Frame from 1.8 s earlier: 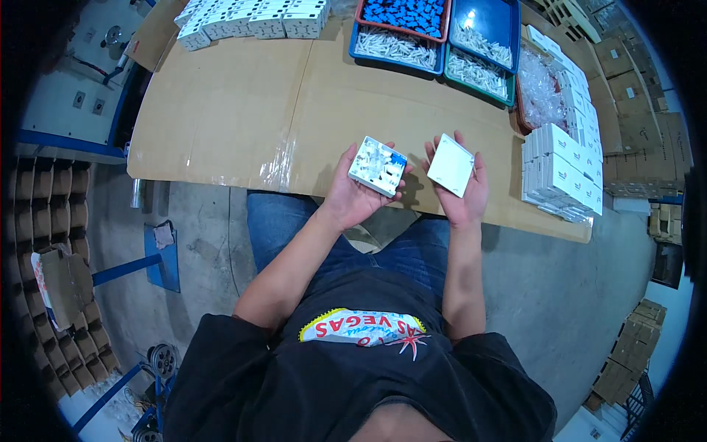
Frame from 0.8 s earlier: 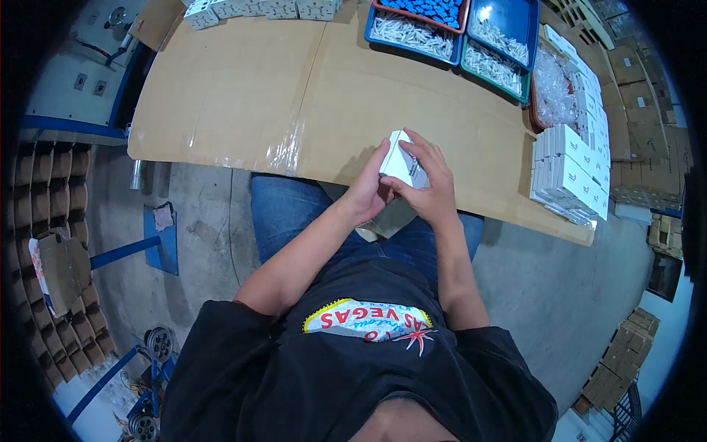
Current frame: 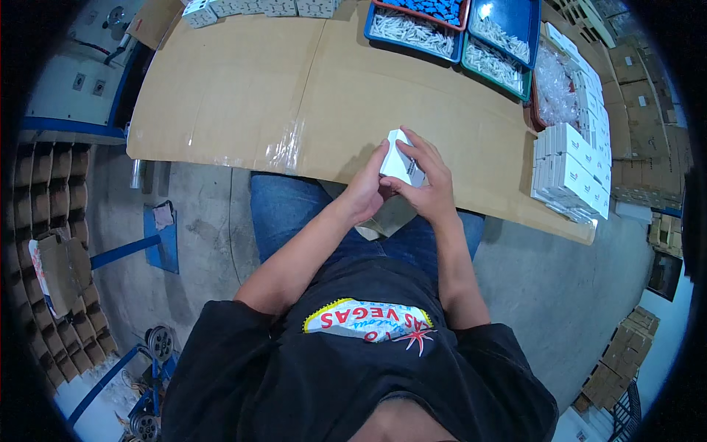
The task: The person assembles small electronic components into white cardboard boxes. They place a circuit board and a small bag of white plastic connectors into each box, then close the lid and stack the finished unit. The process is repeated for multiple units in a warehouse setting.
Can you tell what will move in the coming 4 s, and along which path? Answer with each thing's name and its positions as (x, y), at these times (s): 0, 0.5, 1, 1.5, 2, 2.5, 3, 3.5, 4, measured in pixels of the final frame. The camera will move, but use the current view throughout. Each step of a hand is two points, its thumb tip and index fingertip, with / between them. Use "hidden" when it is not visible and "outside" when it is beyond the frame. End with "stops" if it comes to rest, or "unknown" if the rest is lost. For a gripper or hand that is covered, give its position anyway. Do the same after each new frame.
white plastic case base with components: (393, 158) (392, 155) (412, 178) (404, 145) (407, 157) (400, 156) (394, 156) (379, 139) (413, 134)
white square lid with logo: (405, 161) (405, 163) (419, 183) (411, 152) (403, 167) (397, 167) (392, 166) (388, 146) (421, 136)
left hand: (384, 141)/(409, 148) (398, 160)/(409, 157) (416, 185)/(424, 176) (405, 161)/(395, 136) (398, 166)/(400, 145) (391, 159)/(393, 146) (389, 157)/(390, 146) (386, 148)/(372, 129) (378, 151)/(353, 164)
right hand: (383, 184)/(399, 145) (390, 182)/(400, 147) (417, 165)/(419, 157) (428, 154)/(424, 142) (411, 170)/(416, 152) (406, 167)/(408, 152) (402, 166)/(404, 153) (389, 169)/(407, 136) (417, 153)/(422, 125)

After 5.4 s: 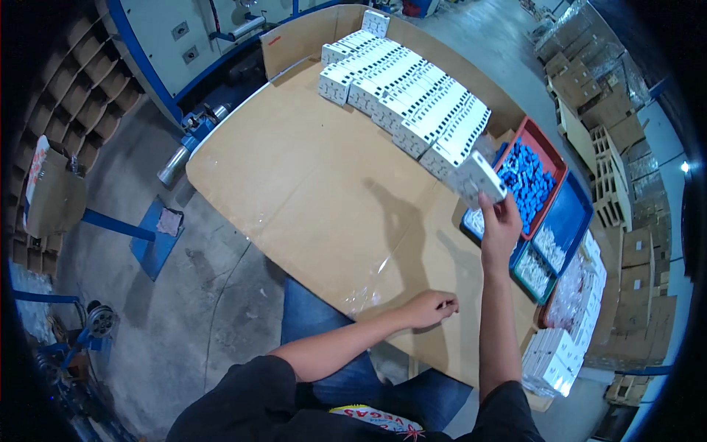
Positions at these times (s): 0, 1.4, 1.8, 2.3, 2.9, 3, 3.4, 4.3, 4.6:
white plastic case base with components: (478, 181) (385, 23) (384, 22) (373, 25) stops
white square lid with logo: (487, 177) (388, 18) (387, 17) hidden hidden hidden hidden hidden hidden
left hand: (452, 308)/(452, 305) (466, 296)/(466, 306) (466, 291)/(469, 300) (462, 291)/(468, 297) (443, 303)/(444, 301) (442, 307)/(443, 303) (428, 324)/(438, 310) (422, 320)/(433, 310) (421, 320)/(433, 310)
right hand: (482, 196)/(492, 184) (392, 23)/(401, 15) (391, 24)/(401, 12) (410, 88)/(413, 74) (456, 335)/(462, 327) (454, 335)/(459, 327) (457, 331)/(460, 326) (572, 367)/(578, 367) (574, 361)/(576, 366)

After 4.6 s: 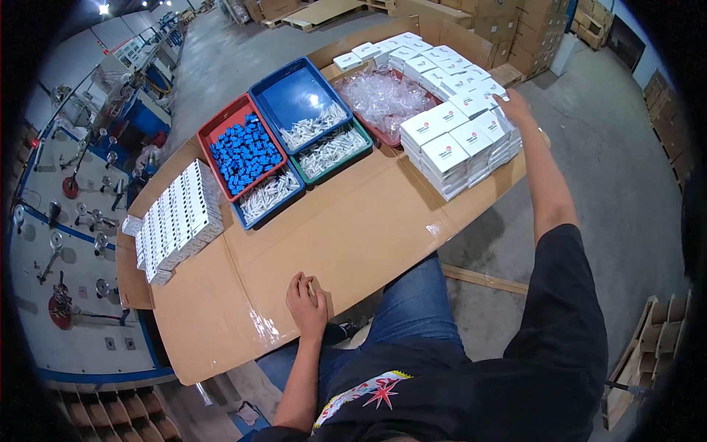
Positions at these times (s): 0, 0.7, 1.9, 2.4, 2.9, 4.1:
closed white case with logo: (490, 91) (490, 91) (490, 94) (488, 93) (489, 94) (316, 281)
left hand: (317, 291)/(310, 279) (316, 293)/(310, 280) (317, 292)/(310, 280) (317, 293)/(310, 280) (316, 293)/(309, 279) (301, 285)/(309, 267)
right hand: (493, 96)/(506, 92) (489, 97)/(502, 109) (493, 95)/(504, 107) (493, 94)/(504, 104) (494, 87)/(504, 99) (333, 241)/(323, 235)

